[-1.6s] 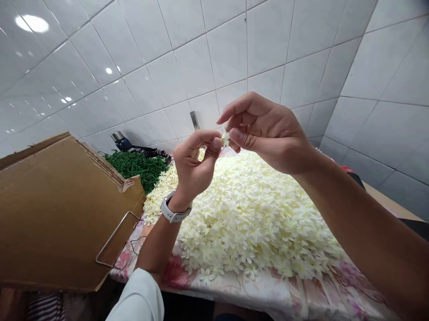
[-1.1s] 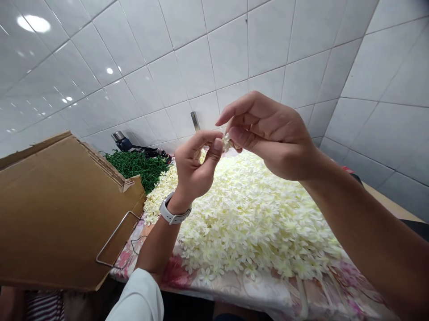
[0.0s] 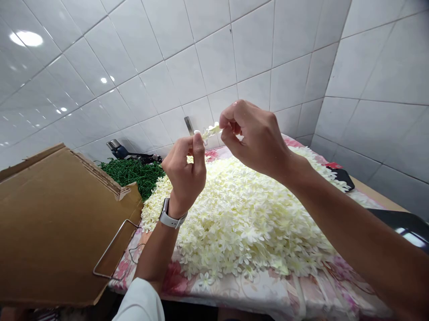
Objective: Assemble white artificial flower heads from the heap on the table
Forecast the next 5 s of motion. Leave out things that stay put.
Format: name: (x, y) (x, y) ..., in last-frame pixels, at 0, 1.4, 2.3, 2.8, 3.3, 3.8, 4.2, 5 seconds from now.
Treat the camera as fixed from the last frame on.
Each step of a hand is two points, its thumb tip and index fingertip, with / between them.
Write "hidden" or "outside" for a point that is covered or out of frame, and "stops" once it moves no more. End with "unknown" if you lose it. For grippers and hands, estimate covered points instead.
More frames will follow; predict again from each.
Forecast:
white artificial flower petal stack: (212, 132) (209, 138) (204, 146) (209, 160) hidden hidden hidden (197, 150)
left hand: (202, 138)/(206, 148) (206, 145)/(212, 133) (199, 150)/(210, 134) (205, 163)/(213, 141) (200, 160)/(215, 148) (200, 166)/(209, 150) (192, 163)/(207, 156) (201, 170)/(208, 159)
right hand: (230, 127)/(226, 135) (207, 145)/(219, 130) (205, 153)/(218, 127) (205, 168)/(213, 137) (202, 173)/(212, 142) (208, 159)/(205, 143) (210, 159)/(205, 148) (209, 157)/(203, 147)

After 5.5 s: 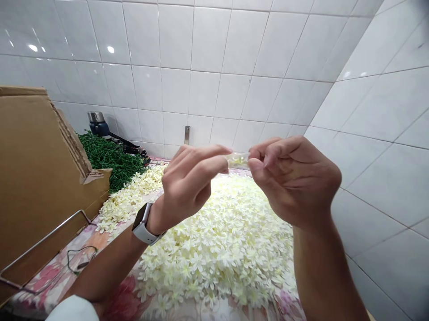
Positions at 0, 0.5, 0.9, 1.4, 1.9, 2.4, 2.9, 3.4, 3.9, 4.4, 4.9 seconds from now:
white artificial flower petal stack: (237, 160) (221, 153) (245, 144) (228, 157) (234, 168) (235, 176) (237, 175) (237, 162) (233, 171) (242, 158) (241, 154)
left hand: (218, 165)/(231, 172) (201, 142)/(197, 147) (222, 156)/(218, 153) (233, 159)/(221, 154) (246, 174)/(230, 165) (251, 188)/(238, 172) (253, 177)/(235, 173) (244, 159)/(230, 164) (236, 169)/(230, 175) (246, 174)/(240, 162) (237, 166)/(235, 155)
right hand: (250, 167)/(263, 170) (244, 164)/(252, 167) (254, 153)/(263, 152) (238, 169)/(245, 160) (237, 179)/(242, 178) (241, 189)/(247, 186) (240, 187)/(243, 185) (246, 172)/(243, 176) (236, 172)/(242, 174) (245, 155)/(245, 163) (240, 162)/(245, 158)

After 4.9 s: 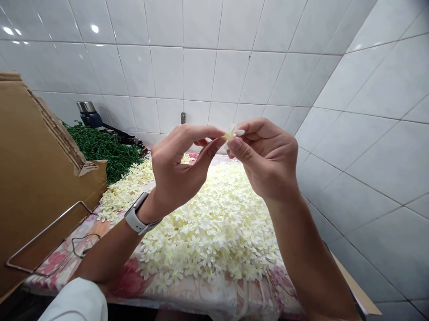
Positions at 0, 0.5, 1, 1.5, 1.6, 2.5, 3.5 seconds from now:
white artificial flower petal stack: (231, 135) (228, 141) (227, 150) (222, 142) (222, 142) (225, 145) (224, 132)
left hand: (227, 149)/(224, 137) (234, 148)/(226, 138) (230, 145)/(221, 150) (223, 134)/(214, 144) (224, 135)/(214, 144) (230, 140)/(217, 146) (231, 142)/(218, 138)
right hand: (228, 144)/(236, 140) (226, 144)/(230, 150) (233, 143)/(233, 161) (236, 139)/(228, 148) (233, 141)/(228, 148) (237, 139)/(234, 151) (224, 141)/(226, 146)

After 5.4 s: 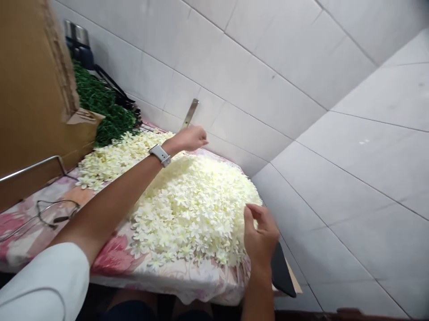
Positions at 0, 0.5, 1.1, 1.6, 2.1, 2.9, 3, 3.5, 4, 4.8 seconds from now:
white artificial flower petal stack: hidden hidden hidden hidden (210, 128) outside outside (257, 318) outside (247, 310)
left hand: (208, 143)/(201, 148) (168, 148)/(167, 148) (171, 141)/(169, 140) (171, 138)/(169, 139) (209, 131)/(206, 133) outside outside outside (240, 320)/outside outside

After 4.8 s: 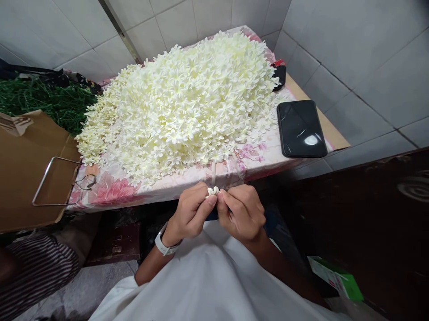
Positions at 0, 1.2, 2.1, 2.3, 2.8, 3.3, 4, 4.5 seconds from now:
left hand: (213, 201)/(207, 213) (222, 199)/(210, 211) (216, 199)/(207, 209) (215, 197)/(207, 208) (214, 199)/(205, 211) (215, 198)/(204, 212) (213, 195)/(211, 196) (217, 201)/(218, 187)

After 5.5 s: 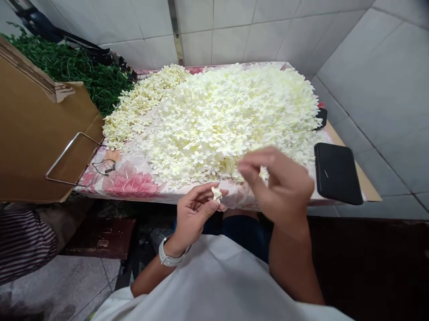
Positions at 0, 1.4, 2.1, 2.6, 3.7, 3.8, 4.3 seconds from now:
white artificial flower petal stack: (217, 193) (209, 195) (216, 202) (209, 197) stops
left hand: (217, 201)/(217, 184) (207, 200)/(215, 189) (218, 207)/(221, 198) (208, 200)/(214, 196) (209, 198)/(212, 196) stops
right hand: (233, 163)/(233, 159) (215, 183)/(214, 180) (243, 172)/(238, 176) (218, 194)/(217, 190) (222, 122)/(226, 119) (224, 120)/(228, 113) (247, 94)/(244, 105)

